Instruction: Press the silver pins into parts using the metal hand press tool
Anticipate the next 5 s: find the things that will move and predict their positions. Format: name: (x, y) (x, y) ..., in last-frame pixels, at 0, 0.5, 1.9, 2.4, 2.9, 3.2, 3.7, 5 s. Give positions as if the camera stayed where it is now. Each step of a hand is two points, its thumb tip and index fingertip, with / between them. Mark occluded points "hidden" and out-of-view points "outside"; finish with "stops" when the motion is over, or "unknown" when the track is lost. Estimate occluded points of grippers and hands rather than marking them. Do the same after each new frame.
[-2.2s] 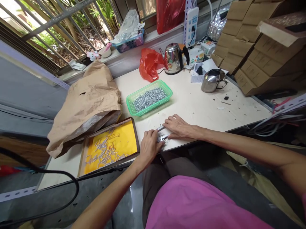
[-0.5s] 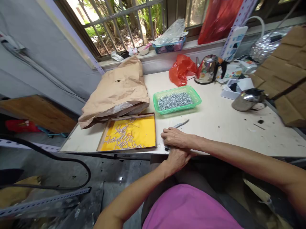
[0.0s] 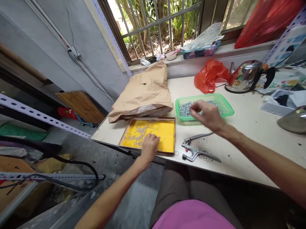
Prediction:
metal hand press pliers: (195, 149) (195, 149) (203, 148) (205, 148) (203, 147) (204, 148) (205, 148) (216, 147)
left hand: (158, 142)/(162, 140) (150, 140)/(151, 143) (203, 153)/(197, 157) (202, 155)/(198, 158) (202, 155)/(199, 159) (202, 155)/(198, 159) (201, 151)/(197, 152) (217, 151)/(216, 145)
right hand: (191, 110)/(189, 111) (204, 147)/(200, 145) (218, 149)/(216, 151) (215, 153)/(214, 147) (215, 156)/(204, 131) (216, 155)/(208, 132) (213, 152)/(213, 141) (222, 150)/(218, 145)

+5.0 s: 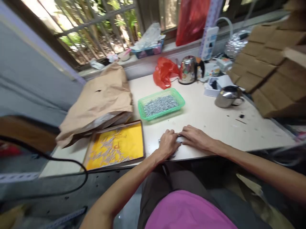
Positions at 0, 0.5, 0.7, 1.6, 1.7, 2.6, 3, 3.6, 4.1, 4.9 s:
metal hand press pliers: (178, 139) (164, 142) (162, 143) (163, 149) (163, 149) (166, 145) (166, 147) (166, 142) stops
left hand: (180, 142)/(179, 137) (185, 152)/(186, 146) (187, 154)/(185, 144) (118, 153)/(119, 153) (119, 154)/(120, 153) (120, 149)/(118, 152) (119, 150)/(119, 151) (164, 146)/(162, 151) (168, 150)/(161, 155) (171, 152)/(161, 157)
right hand: (183, 140)/(180, 136) (177, 125)/(177, 127) (171, 129)/(169, 130) (151, 108)/(150, 105) (155, 110)/(154, 104) (173, 145)/(172, 145) (173, 146)/(172, 147) (177, 142)/(173, 142) (177, 143)/(173, 142) (176, 147)/(171, 131)

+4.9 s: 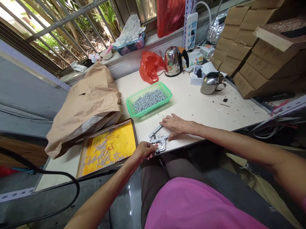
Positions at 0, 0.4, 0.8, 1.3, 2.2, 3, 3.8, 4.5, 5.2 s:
metal hand press pliers: (159, 138) (162, 136) (167, 132) (167, 134) (158, 134) (157, 145) (158, 137) stops
small silver pin: hidden hidden hidden hidden hidden hidden (150, 143) (154, 144) (155, 147)
left hand: (162, 146)/(154, 152) (162, 143)/(160, 136) (167, 140)/(164, 129) (167, 138)/(165, 134) (187, 160)/(181, 142) (118, 157)/(120, 161) (152, 143)/(150, 148) (157, 143)/(153, 148) (158, 145)/(154, 151)
right hand: (168, 140)/(162, 126) (168, 139)/(166, 131) (174, 139)/(170, 128) (172, 136)/(171, 132) (155, 151)/(156, 154) (153, 122)/(150, 120) (169, 134)/(170, 136) (171, 134)/(169, 136) (168, 139)/(162, 124)

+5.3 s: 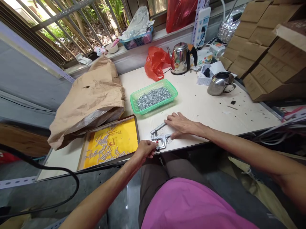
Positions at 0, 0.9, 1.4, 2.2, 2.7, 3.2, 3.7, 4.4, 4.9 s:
metal hand press pliers: (161, 137) (165, 133) (169, 134) (165, 134) (154, 138) (155, 136) (151, 136) (154, 137) (157, 136)
left hand: (161, 143)/(156, 149) (164, 140)/(162, 128) (168, 139)/(167, 134) (166, 138)/(163, 134) (176, 145)/(175, 134) (181, 150)/(178, 136) (183, 155)/(179, 141) (117, 151)/(118, 152) (125, 143)/(126, 143)
right hand: (170, 138)/(167, 124) (172, 138)/(170, 128) (174, 138)/(172, 132) (156, 195)/(154, 195) (169, 124)/(163, 123) (158, 128)/(158, 129) (140, 139)/(140, 141) (160, 135)/(157, 131) (165, 137)/(164, 136)

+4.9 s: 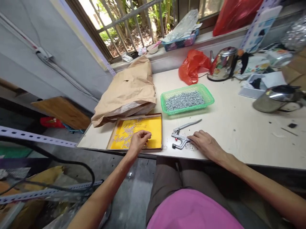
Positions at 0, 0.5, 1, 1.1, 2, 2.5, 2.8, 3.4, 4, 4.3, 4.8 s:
metal hand press pliers: (182, 138) (186, 137) (186, 138) (186, 138) (185, 140) (185, 140) (193, 137) (198, 136) (184, 139) (184, 141) (184, 144)
small silver pin: hidden (181, 141) (181, 143) (182, 144) (182, 148) (182, 148) hidden hidden hidden hidden hidden
left hand: (152, 135)/(152, 136) (183, 140)/(180, 143) (183, 142)/(179, 147) (184, 143)/(179, 148) (186, 148)/(180, 152) (183, 147)/(180, 152) (194, 145)/(191, 136) (198, 139)/(195, 136) (212, 156)/(211, 144) (212, 171)/(213, 161) (140, 144)/(142, 146)
right hand: (192, 141)/(189, 140) (198, 139)/(194, 138) (198, 139)/(195, 140) (198, 139)/(195, 140) (197, 145)/(188, 125) (197, 144)/(195, 132) (198, 144)/(196, 133) (203, 137)/(203, 138) (200, 124)/(200, 124) (182, 145)/(184, 146) (177, 118)/(175, 118)

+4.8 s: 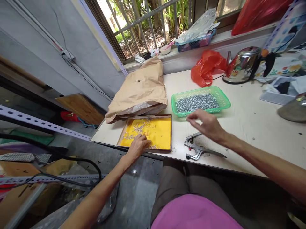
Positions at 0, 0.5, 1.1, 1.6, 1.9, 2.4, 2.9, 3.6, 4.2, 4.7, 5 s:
metal hand press pliers: (196, 148) (195, 144) (199, 144) (201, 144) (200, 144) (199, 145) (201, 145) (213, 143) (196, 144) (198, 139) (193, 141)
left hand: (149, 143)/(151, 145) (151, 136)/(150, 138) (195, 146)/(189, 149) (194, 149)/(190, 151) (193, 150)/(188, 152) (197, 153)/(188, 154) (194, 148)/(190, 149) (209, 148)/(207, 142) (219, 161)/(221, 151) (226, 173)/(224, 159) (205, 174)/(205, 167)
right hand: (189, 120)/(186, 120) (195, 139)/(194, 137) (211, 149)/(208, 149) (214, 150)/(209, 150) (214, 150)/(209, 150) (210, 153)/(205, 132) (211, 150)/(210, 141) (215, 148)/(215, 145) (215, 135)/(214, 133) (190, 149)/(192, 151) (182, 144)/(183, 146)

